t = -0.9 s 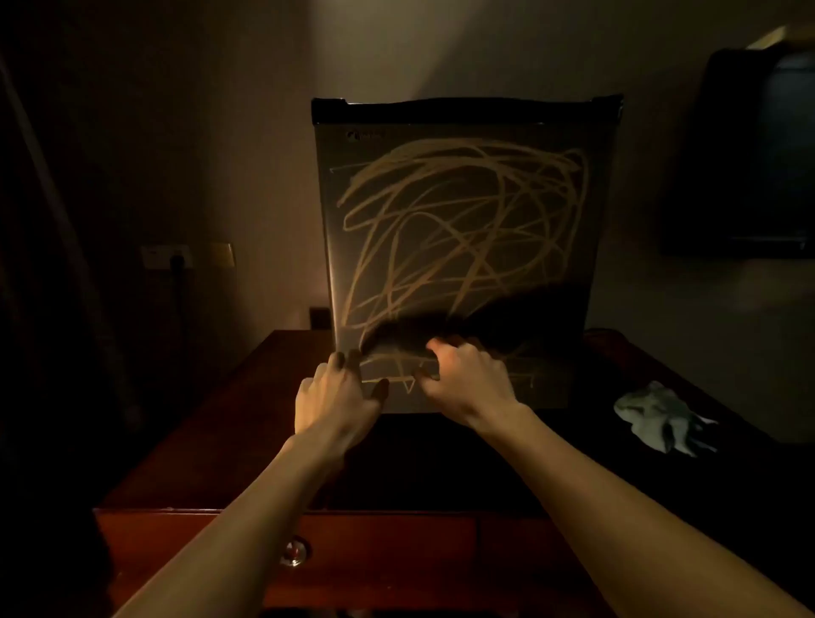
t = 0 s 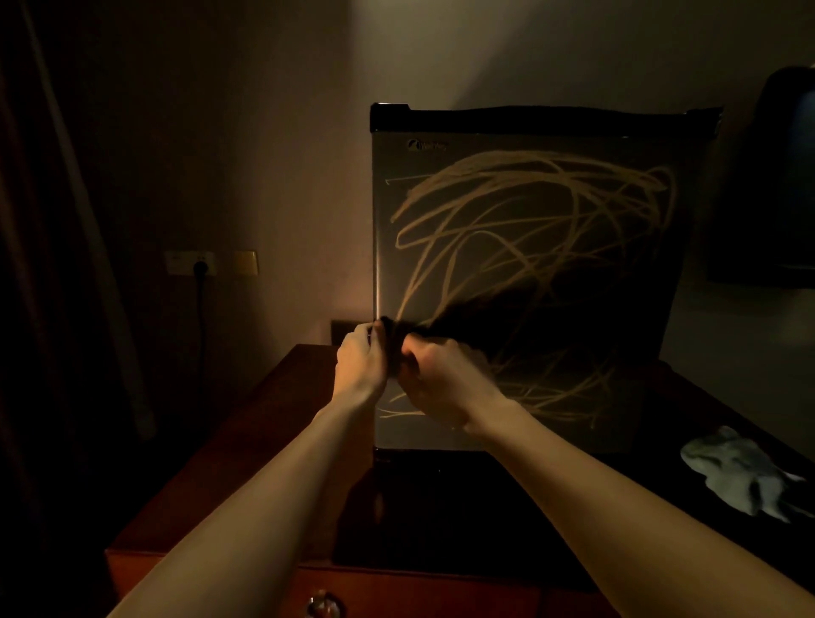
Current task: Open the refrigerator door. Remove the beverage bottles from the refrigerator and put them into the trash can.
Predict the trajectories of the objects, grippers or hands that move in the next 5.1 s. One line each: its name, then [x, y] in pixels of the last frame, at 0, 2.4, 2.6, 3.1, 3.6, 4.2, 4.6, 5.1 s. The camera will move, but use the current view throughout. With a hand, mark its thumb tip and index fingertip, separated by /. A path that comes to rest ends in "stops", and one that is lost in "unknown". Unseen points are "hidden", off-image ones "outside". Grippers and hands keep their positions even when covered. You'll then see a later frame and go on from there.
mini refrigerator door: [528, 287] outside outside outside outside outside [777, 315] [777, 315]
left hand: [381, 312]/[386, 329] [602, 469]/[599, 475] [668, 490]/[641, 483] [608, 463]/[583, 438] [540, 429]/[518, 411] [524, 422]/[507, 407] [497, 391]/[483, 379] [487, 372]/[473, 351]
right hand: [396, 358]/[405, 363] [693, 473]/[709, 466] [697, 463]/[725, 465] [668, 475]/[681, 463] [641, 436]/[644, 423] [623, 453]/[614, 424] [528, 398]/[522, 375] [519, 352]/[525, 344]

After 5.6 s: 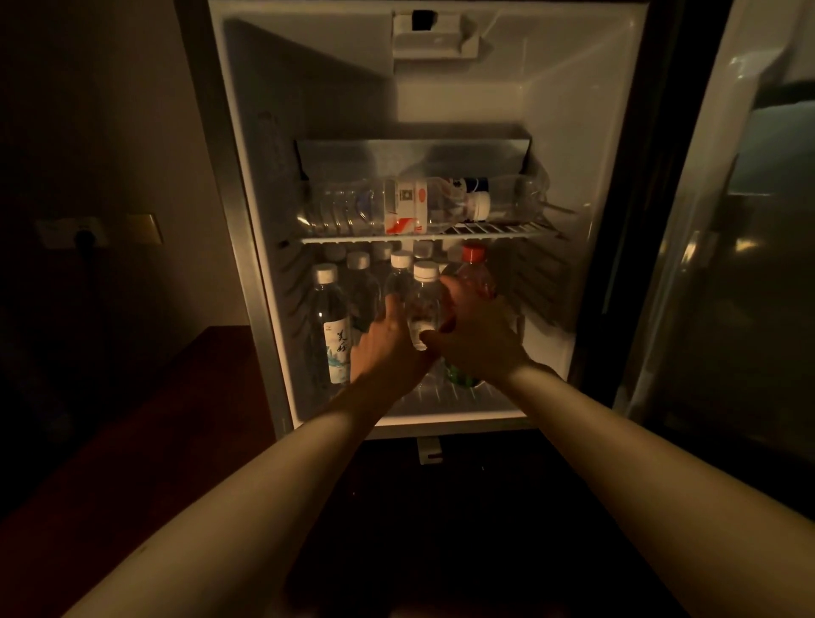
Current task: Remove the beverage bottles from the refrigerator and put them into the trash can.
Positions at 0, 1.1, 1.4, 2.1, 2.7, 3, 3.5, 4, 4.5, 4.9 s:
small clear bottle with white cap: [425, 325] [403, 402] [389, 401] [392, 361] [384, 362] [423, 385] [628, 552] outside hidden outside
red-labelled bottle with red cap: [471, 312] [471, 312] [471, 312] [466, 315] [462, 324] [520, 356] outside hidden hidden outside
left hand: [440, 341]/[402, 297] [425, 425]/[391, 365] [412, 419]/[379, 350] [409, 384]/[380, 325] [403, 382]/[372, 322] [444, 405]/[411, 340] [640, 582]/[609, 449] outside unknown
right hand: [414, 330]/[425, 288] [437, 385]/[449, 375] [459, 365]/[480, 328] [442, 321]/[483, 289] [431, 326]/[468, 287] [488, 365]/[538, 308] [750, 584]/outside unknown

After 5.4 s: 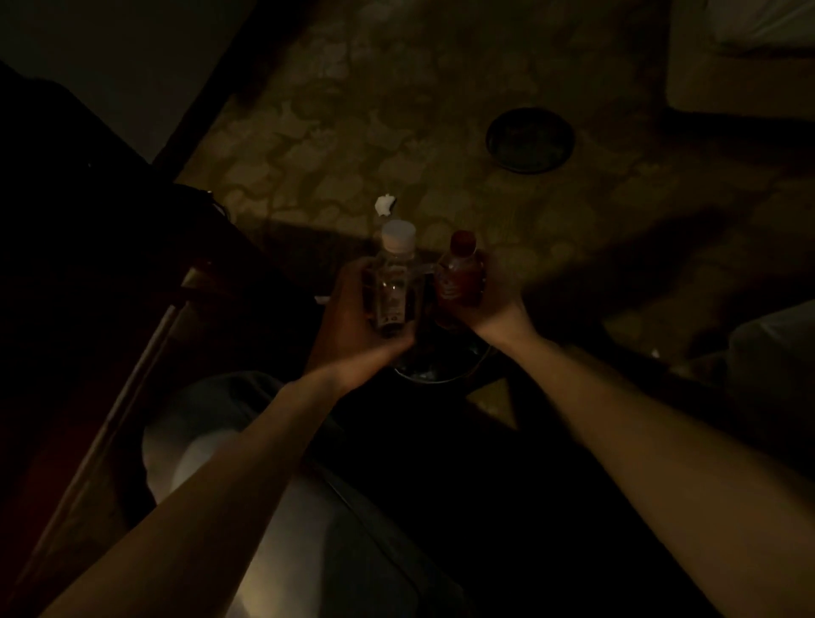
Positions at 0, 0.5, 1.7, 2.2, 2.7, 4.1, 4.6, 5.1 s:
small clear bottle with white cap: [395, 288] [415, 282] hidden hidden hidden hidden hidden hidden
left hand: [415, 326]/[383, 262] [438, 320]/[401, 255] [460, 311]/[423, 253] [448, 307]/[420, 258] [344, 338]/[306, 274] unknown
right hand: [430, 305]/[458, 260] [467, 302]/[483, 263] [505, 298]/[514, 266] [487, 289]/[494, 253] [373, 315]/[381, 243] unknown

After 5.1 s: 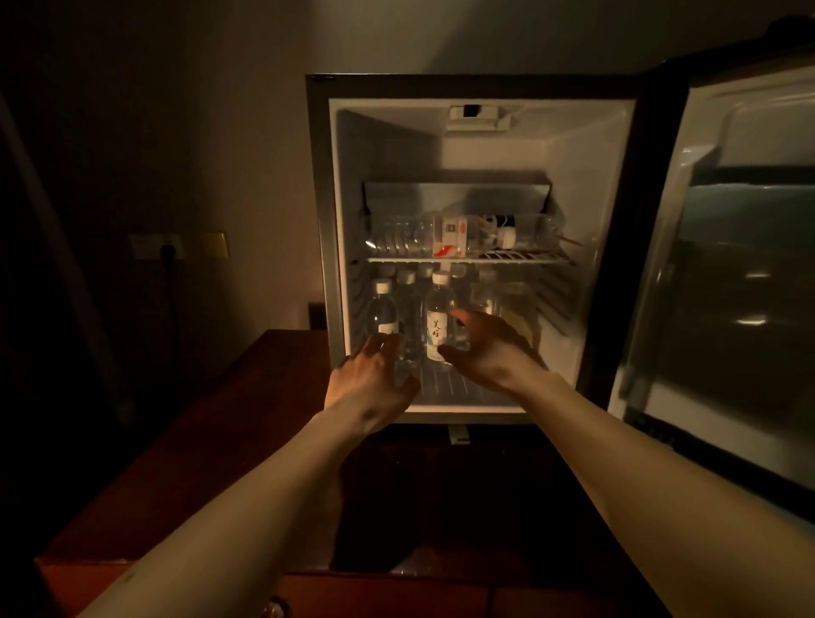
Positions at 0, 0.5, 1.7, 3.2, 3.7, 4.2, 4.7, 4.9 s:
ribbed clear bottle with red and white label: [438, 236] [438, 236] [559, 341] outside outside outside hidden hidden
left hand: [421, 372]/[407, 330] [430, 341]/[416, 302] [476, 397]/[450, 326] outside outside outside outside outside
right hand: [437, 345]/[441, 314] [484, 243]/[507, 199] [693, 384]/[676, 359] unknown

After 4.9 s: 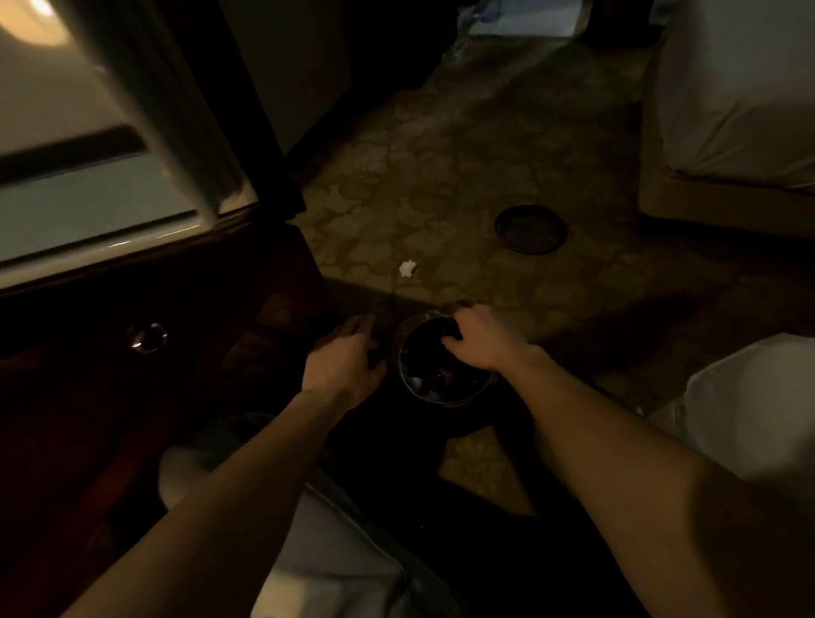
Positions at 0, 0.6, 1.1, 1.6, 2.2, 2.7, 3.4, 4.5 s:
left hand: [389, 355]/[376, 312] [235, 387]/[200, 333] outside outside outside outside outside outside
right hand: [439, 341]/[448, 325] [274, 365]/[280, 314] outside outside outside outside outside outside

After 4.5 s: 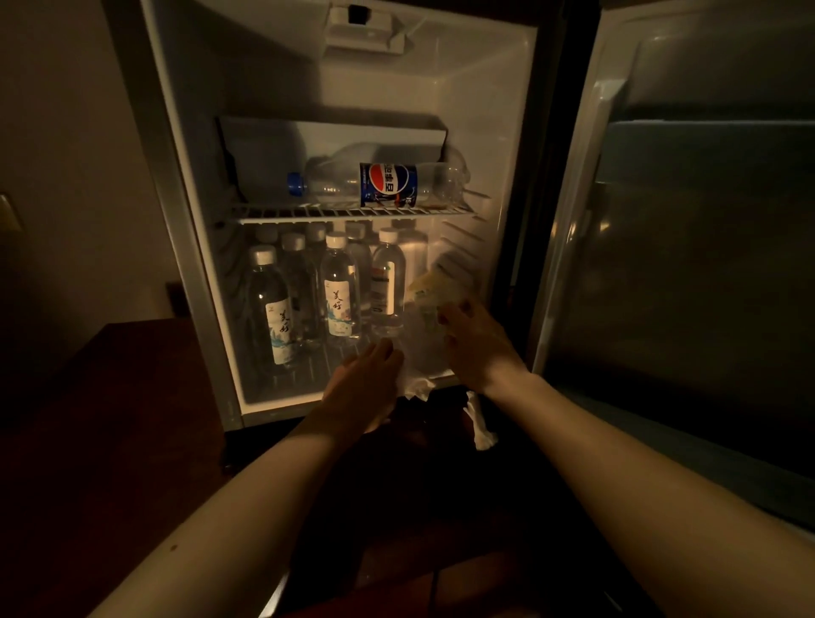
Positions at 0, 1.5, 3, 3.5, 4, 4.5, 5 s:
yellow-green plastic packet: [433, 306] outside outside outside stops
crumpled white tissue: [413, 382] outside outside outside outside outside outside
twisted white tissue: [479, 423] [566, 544] hidden hidden hidden hidden hidden
left hand: [398, 387]/[405, 351] outside outside outside outside outside outside
right hand: [451, 332]/[437, 315] outside outside outside outside outside outside

